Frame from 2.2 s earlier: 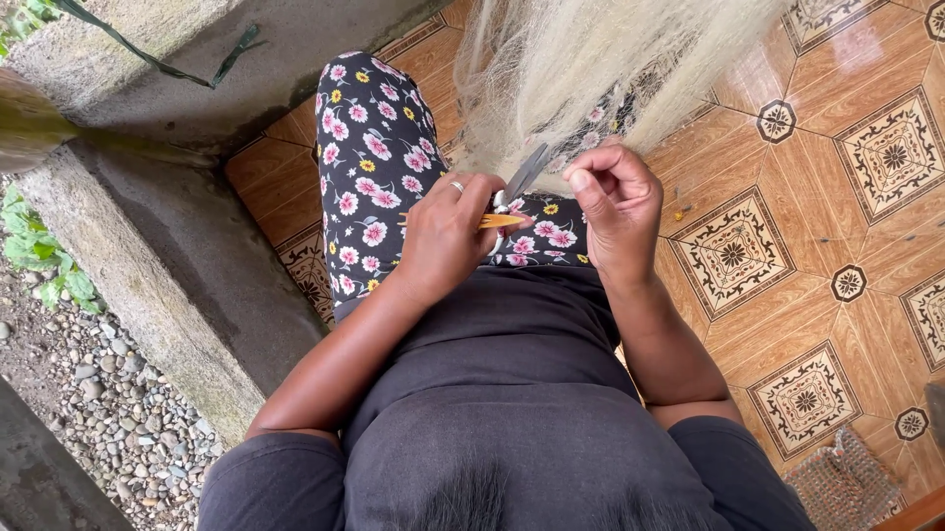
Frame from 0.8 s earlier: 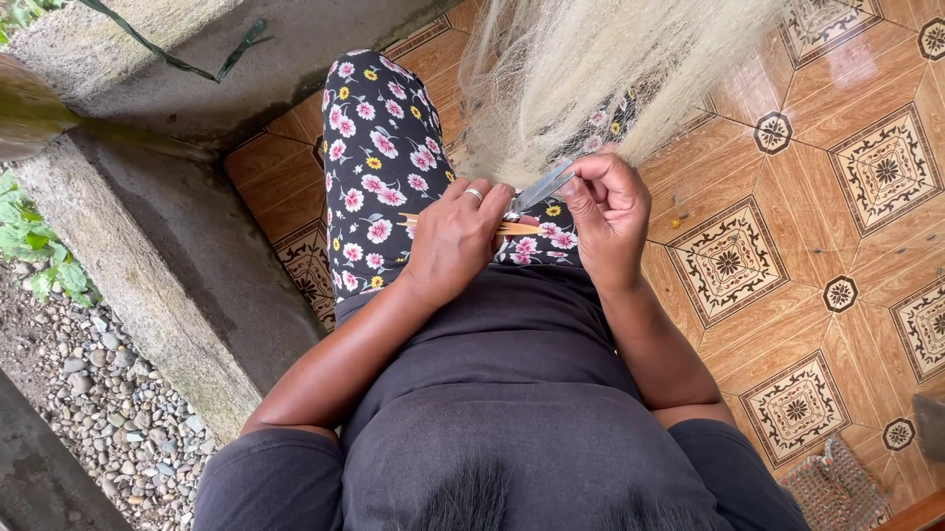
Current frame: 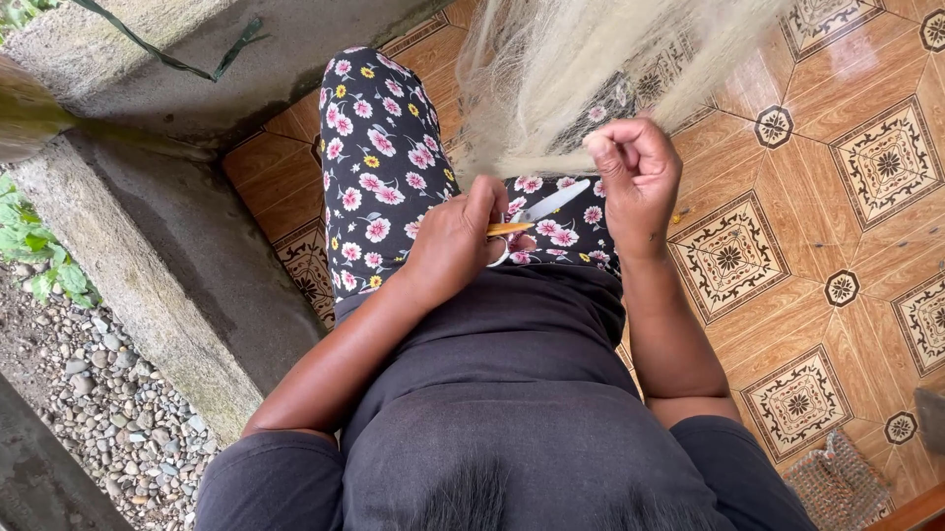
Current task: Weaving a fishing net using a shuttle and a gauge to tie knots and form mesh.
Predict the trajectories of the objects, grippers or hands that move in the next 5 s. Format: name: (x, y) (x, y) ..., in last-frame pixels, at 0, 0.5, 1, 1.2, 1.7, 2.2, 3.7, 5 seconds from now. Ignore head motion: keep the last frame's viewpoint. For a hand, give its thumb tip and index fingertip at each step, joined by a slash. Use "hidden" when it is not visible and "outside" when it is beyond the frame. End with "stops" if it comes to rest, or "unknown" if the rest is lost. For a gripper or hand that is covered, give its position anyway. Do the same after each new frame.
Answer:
orange netting shuttle: (480, 230) (468, 253) (444, 231) (447, 253) (459, 258) (459, 266) (462, 214) (508, 151)
small scissors: (529, 218) (476, 272) (474, 218) (469, 256) (503, 267) (486, 276) (502, 263) hidden
cream fishing net: (588, 66) (579, 78) (573, 76) (568, 75) (562, 78) (561, 79) (573, 68) (636, 32)
left hand: (504, 242)/(499, 207) (478, 298)/(452, 283) (468, 229)/(455, 228) (467, 280)/(453, 253) (477, 285)/(495, 253) (477, 267)/(478, 257) (483, 196)/(486, 197) (555, 160)/(557, 124)
right hand: (590, 137)/(587, 141) (591, 133)/(596, 138) (562, 137)/(567, 142) (551, 141)/(557, 145) (560, 137)/(557, 139) (551, 144)/(559, 149) (562, 142)/(561, 141) (561, 202)/(564, 191)

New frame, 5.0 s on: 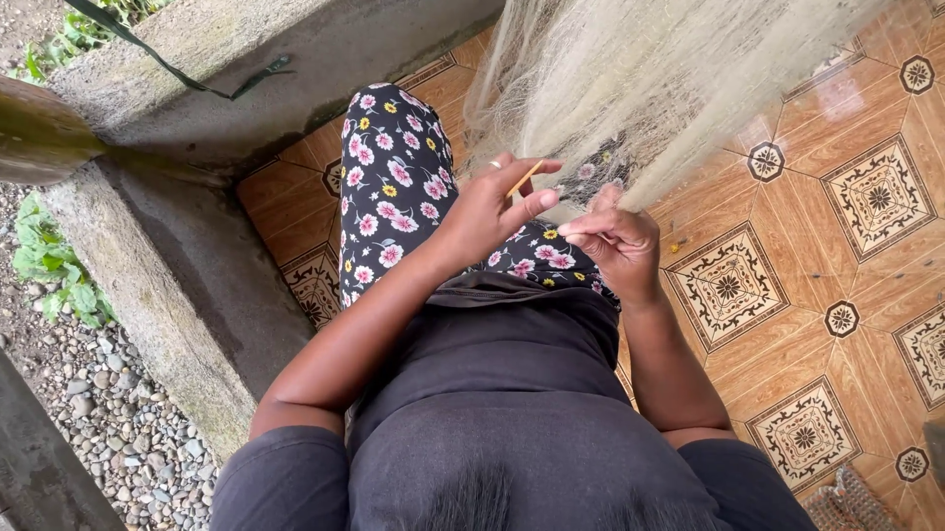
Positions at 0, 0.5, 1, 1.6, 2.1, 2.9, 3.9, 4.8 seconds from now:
orange netting shuttle: (512, 189) (492, 162) (447, 135) (419, 126) (403, 163) (441, 253) (436, 169) (416, 172)
cream fishing net: (628, 86) (592, 111) (561, 115) (568, 121) (558, 116) (549, 102) (546, 107) (541, 86)
left hand: (556, 197)/(558, 165) (532, 170)/(526, 168) (495, 132)/(488, 139) (462, 114)/(457, 120) (437, 143)/(435, 145) (473, 234)/(476, 236) (467, 152)/(469, 155) (447, 157)/(449, 161)
right hand: (562, 236)/(565, 226) (566, 185)/(560, 177) (562, 180)/(569, 174) (586, 168)/(587, 158) (605, 135)/(598, 136) (523, 193)/(497, 170) (593, 179)/(590, 164) (578, 182)/(600, 158)

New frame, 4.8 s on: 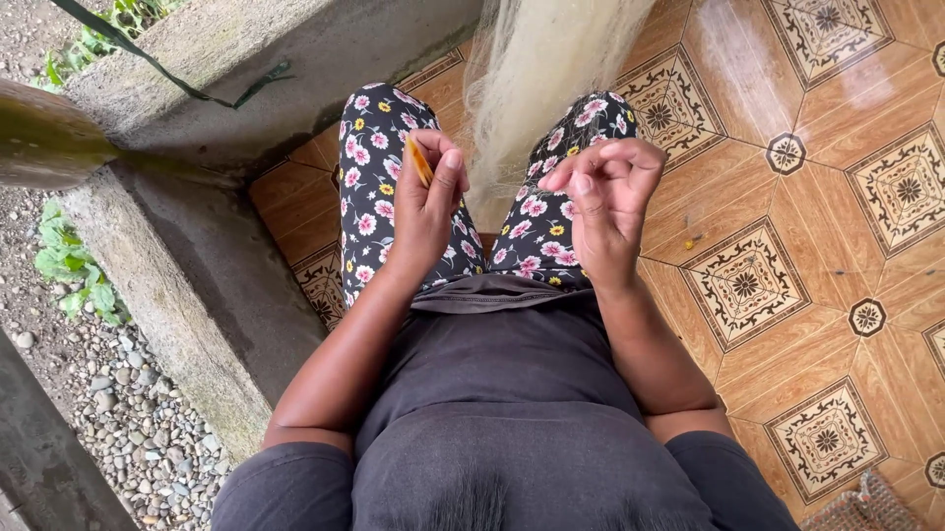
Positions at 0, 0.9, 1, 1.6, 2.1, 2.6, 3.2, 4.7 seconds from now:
orange netting shuttle: (422, 167) (432, 167) (430, 166) (423, 156) (457, 192) (477, 204) (487, 180) (519, 195)
cream fishing net: (546, 77) (550, 83) (549, 86) (544, 91) (553, 84) (564, 73) (586, 35) (600, 30)
left hand: (453, 151)/(455, 155) (463, 157)/(466, 164) (461, 154)/(464, 162) (453, 145)/(457, 152) (493, 181)/(491, 185) (512, 197)/(511, 202) (522, 174)/(519, 179) (528, 192)/(539, 184)
right hand: (584, 174)/(607, 149) (570, 183)/(550, 156) (566, 184)/(546, 157) (556, 187)/(543, 150) (551, 186)/(541, 145) (553, 183)/(548, 169) (569, 191)/(570, 189) (574, 194)/(576, 196)

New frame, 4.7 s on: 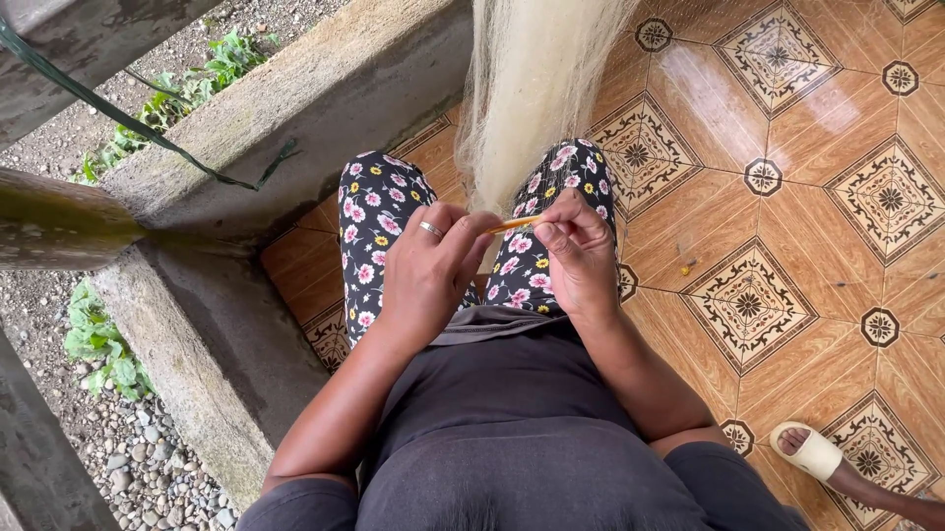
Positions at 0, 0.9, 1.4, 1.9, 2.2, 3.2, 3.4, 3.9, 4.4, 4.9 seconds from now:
orange netting shuttle: (480, 233) (494, 234) (517, 241) (571, 304) (567, 356) (518, 289) (508, 274) (487, 259) (471, 240) (448, 232)
cream fishing net: (536, 89) (536, 92) (537, 92) (528, 102) (527, 103) (525, 101) (522, 104) (526, 107) (529, 115) (530, 119)
left hand: (487, 229)/(497, 221) (514, 230)/(524, 215) (568, 285)/(565, 210) (592, 339)/(614, 333) (573, 380)/(609, 375) (545, 293)/(553, 272) (527, 279)/(539, 260) (510, 265)/(508, 233) (511, 256)/(502, 231) (487, 238)/(485, 228)
right hand: (537, 227)/(540, 229) (532, 238)/(532, 240) (522, 247)/(530, 253) (520, 245)/(529, 245) (531, 231)/(530, 231) (546, 224)/(541, 229) (537, 226)/(533, 231) (526, 225)/(524, 228) (514, 229)/(510, 230) (502, 234)/(498, 228)

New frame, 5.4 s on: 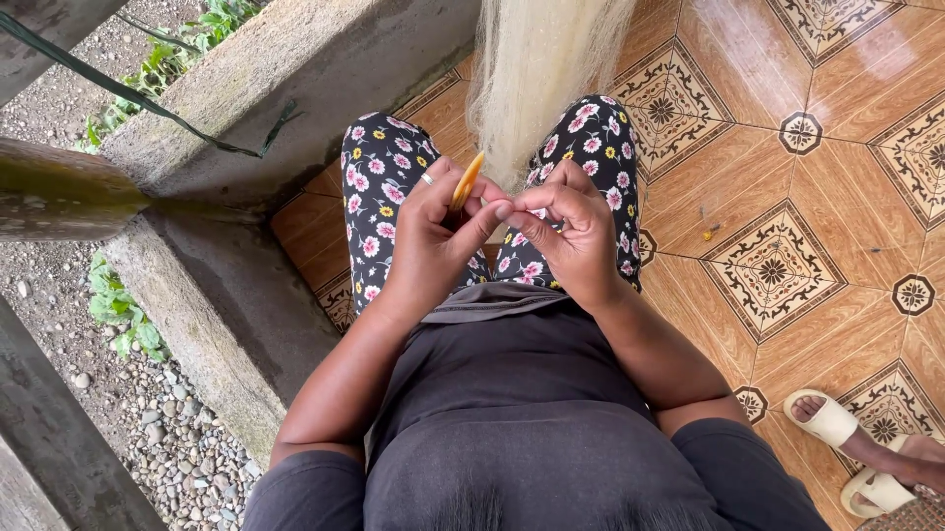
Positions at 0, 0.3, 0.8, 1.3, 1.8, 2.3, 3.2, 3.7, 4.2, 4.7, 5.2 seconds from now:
orange netting shuttle: (462, 189) (457, 190) (451, 187) (466, 218) (468, 215) (471, 221) (503, 223) (549, 262) (569, 338) (561, 311) (504, 250)
cream fishing net: (539, 80) (543, 79) (539, 79) (535, 78) (536, 70) (542, 67) (549, 59) (550, 56) (543, 60) stops
left hand: (511, 206)/(502, 201) (503, 203)/(498, 202) (489, 194)/(493, 182) (481, 214)/(485, 207) (486, 211)/(489, 207) (489, 218)/(495, 212) (527, 214)/(546, 183) (574, 287)/(601, 285) (578, 373)/(615, 365) (565, 319)/(594, 309) (496, 235)/(520, 225)
right hand: (505, 212)/(506, 209) (511, 213)/(509, 209) (521, 216)/(509, 210) (541, 209)/(524, 212) (540, 213)/(526, 218) (540, 212)/(526, 214) (538, 226)/(517, 226) (538, 218)/(515, 223) (545, 218)/(516, 221) (521, 215)/(518, 205) (518, 211)/(515, 212)

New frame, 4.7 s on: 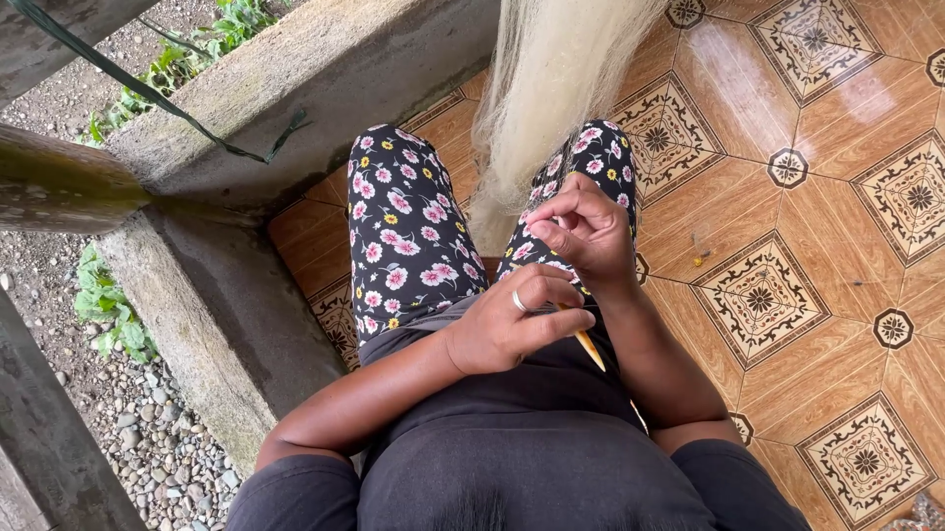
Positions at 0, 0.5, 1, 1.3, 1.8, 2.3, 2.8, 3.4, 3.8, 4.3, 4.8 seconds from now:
orange netting shuttle: (569, 319) (515, 260) (511, 259) (509, 264) (502, 263) (471, 184) (472, 174) (456, 203) (465, 206) (467, 215) (483, 256)
cream fishing net: (558, 86) (557, 88) (551, 94) (549, 96) (549, 96) (552, 96) (549, 97) (543, 99) (547, 103) (542, 108) (539, 107)
left hand: (572, 327)/(600, 319) (509, 245)/(532, 237) (506, 245)/(524, 243) (506, 246)/(523, 245) (495, 232)/(511, 232) (496, 187)/(508, 173) (517, 184)/(513, 182) (492, 206)/(488, 206) (496, 209)/(496, 209) (493, 219)/(493, 219) (522, 252)/(519, 230)
right hand: (532, 228)/(529, 219) (530, 224)/(527, 225) (528, 214)/(527, 220) (527, 215)/(527, 219) (522, 210)/(522, 216) (521, 222)/(519, 225) (524, 223)/(522, 226) (545, 205)/(525, 212) (546, 203)/(520, 216) (521, 217)/(521, 220) (524, 215)/(531, 220)

